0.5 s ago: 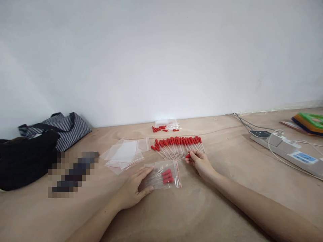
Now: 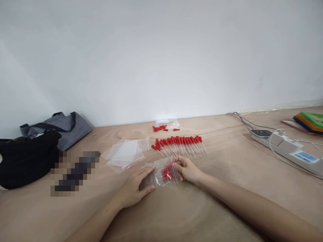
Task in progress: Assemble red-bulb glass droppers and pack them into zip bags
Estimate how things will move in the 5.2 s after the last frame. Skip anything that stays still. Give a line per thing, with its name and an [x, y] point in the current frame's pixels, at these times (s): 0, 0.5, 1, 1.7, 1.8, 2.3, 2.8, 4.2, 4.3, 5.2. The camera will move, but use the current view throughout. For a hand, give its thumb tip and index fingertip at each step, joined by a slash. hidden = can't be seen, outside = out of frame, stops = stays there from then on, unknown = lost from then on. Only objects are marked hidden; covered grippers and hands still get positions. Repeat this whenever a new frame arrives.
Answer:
clear zip bag: [161, 173] [160, 175] [161, 176] [168, 172] [168, 172] [167, 171] [166, 174] [164, 174] stops
red-bulb glass dropper: [203, 145] [203, 145] [203, 144] [198, 152] [193, 157] [193, 156] [186, 162] [168, 169] [167, 169] [164, 169]
right hand: [169, 164]/[171, 165] [169, 166]/[173, 172] [198, 137]/[198, 136] [198, 139]/[199, 142] [196, 143]/[196, 146] [199, 143]/[199, 144] [191, 150]/[191, 150] [177, 172]/[180, 169] [176, 172]/[178, 170] [174, 169]/[180, 174]

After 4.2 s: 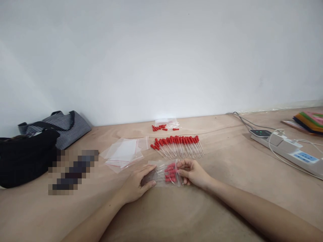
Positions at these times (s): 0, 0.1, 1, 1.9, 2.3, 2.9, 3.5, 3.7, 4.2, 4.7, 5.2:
clear zip bag: [163, 174] [163, 174] [161, 174] [156, 171] [153, 165] [151, 165] stops
left hand: [154, 182]/[157, 167] [155, 182]/[157, 167] [155, 181]/[157, 166] [150, 185]/[158, 179] [148, 186]/[154, 178] [147, 181]/[149, 175] [144, 179]/[149, 177] [143, 179]/[150, 179] [144, 177]/[150, 177] [145, 177]/[151, 176] [147, 176]/[151, 175]
right hand: [175, 172]/[179, 169] [174, 172]/[177, 170] [173, 169]/[179, 173] [174, 180]/[163, 175] [170, 172]/[161, 171] [164, 170]/[165, 171] [158, 172]/[159, 173] [151, 175]/[152, 176] [150, 174]/[152, 176] [160, 169]/[162, 172] [160, 170]/[161, 173]

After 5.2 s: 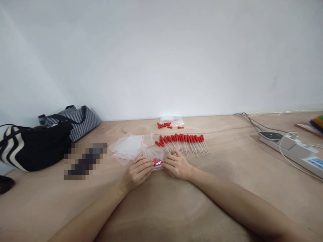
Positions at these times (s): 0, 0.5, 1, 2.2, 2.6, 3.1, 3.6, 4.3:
clear zip bag: [154, 158] [152, 157] [152, 158] [154, 157] [154, 159] [152, 160] [190, 140] [213, 140]
left hand: [151, 169]/[156, 169] [154, 167]/[159, 167] [157, 170]/[159, 171] [147, 168]/[151, 171] [147, 169]/[149, 172] [148, 174]/[150, 172] [138, 157]/[137, 149] [135, 158]/[136, 156]
right hand: [164, 165]/[164, 168] [164, 166]/[165, 167] [163, 169]/[163, 171] [153, 167]/[156, 170] [166, 162]/[166, 165] [160, 166]/[159, 166] [202, 142]/[199, 141] [221, 147]/[218, 145]

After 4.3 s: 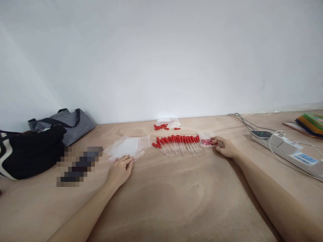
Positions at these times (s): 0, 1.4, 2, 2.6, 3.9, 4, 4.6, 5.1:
clear zip bag: [128, 155] [142, 170] [148, 170] hidden [150, 170] [151, 170] [154, 170] [156, 169]
red-bulb glass dropper: hidden [190, 152] [176, 165] [179, 169] [169, 167] [166, 170] [165, 173] [161, 174]
left hand: [132, 161]/[133, 159] [152, 181]/[153, 162] [164, 182]/[163, 161] unknown
right hand: [216, 147]/[213, 145] [185, 152]/[188, 155] [177, 173]/[175, 172] [178, 169]/[179, 168] [172, 167]/[173, 168] [170, 171]/[168, 169] [173, 171]/[173, 169] [169, 172]/[172, 171]

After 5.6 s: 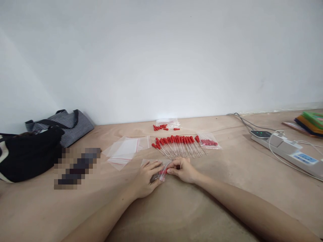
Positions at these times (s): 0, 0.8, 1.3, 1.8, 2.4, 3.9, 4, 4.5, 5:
clear zip bag: [155, 170] [155, 170] [156, 169] [160, 168] stops
red-bulb glass dropper: hidden hidden [200, 146] [200, 146] [200, 146] [193, 146] [191, 152] [184, 155] [161, 170]
left hand: [163, 180]/[166, 167] [160, 178]/[166, 169] [158, 179]/[162, 168] [153, 180]/[157, 169] [153, 180]/[158, 170] [153, 179]/[159, 170] [153, 179]/[159, 170] [154, 179]/[156, 161] [154, 179]/[157, 162]
right hand: [167, 171]/[166, 172] [165, 173]/[165, 170] [169, 179]/[172, 181] [174, 176]/[179, 180] [204, 147]/[207, 151] [192, 137]/[192, 140] [191, 140]/[192, 138] [187, 150]/[190, 148] [172, 167]/[170, 168]

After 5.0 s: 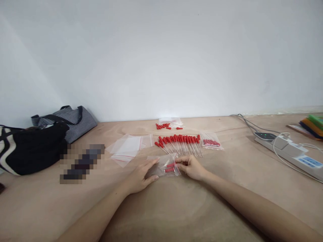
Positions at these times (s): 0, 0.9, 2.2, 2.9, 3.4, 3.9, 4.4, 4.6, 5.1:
red-bulb glass dropper: [200, 145] [201, 144] [188, 155] [179, 159] [165, 165] [163, 167] [162, 167] [162, 167] [165, 166]
left hand: [157, 177]/[160, 159] [157, 177]/[161, 165] [157, 177]/[161, 165] [157, 176]/[159, 162] [157, 176]/[160, 162] [157, 176]/[160, 162] [156, 177]/[159, 161] [152, 173]/[158, 163] [157, 174]/[162, 165]
right hand: [175, 165]/[173, 166] [198, 137]/[198, 138] [195, 145]/[196, 147] [188, 152]/[189, 152] [171, 162]/[172, 162] [171, 166]/[174, 168] [196, 138]/[195, 137] [197, 141]/[197, 141] [201, 140]/[204, 143]

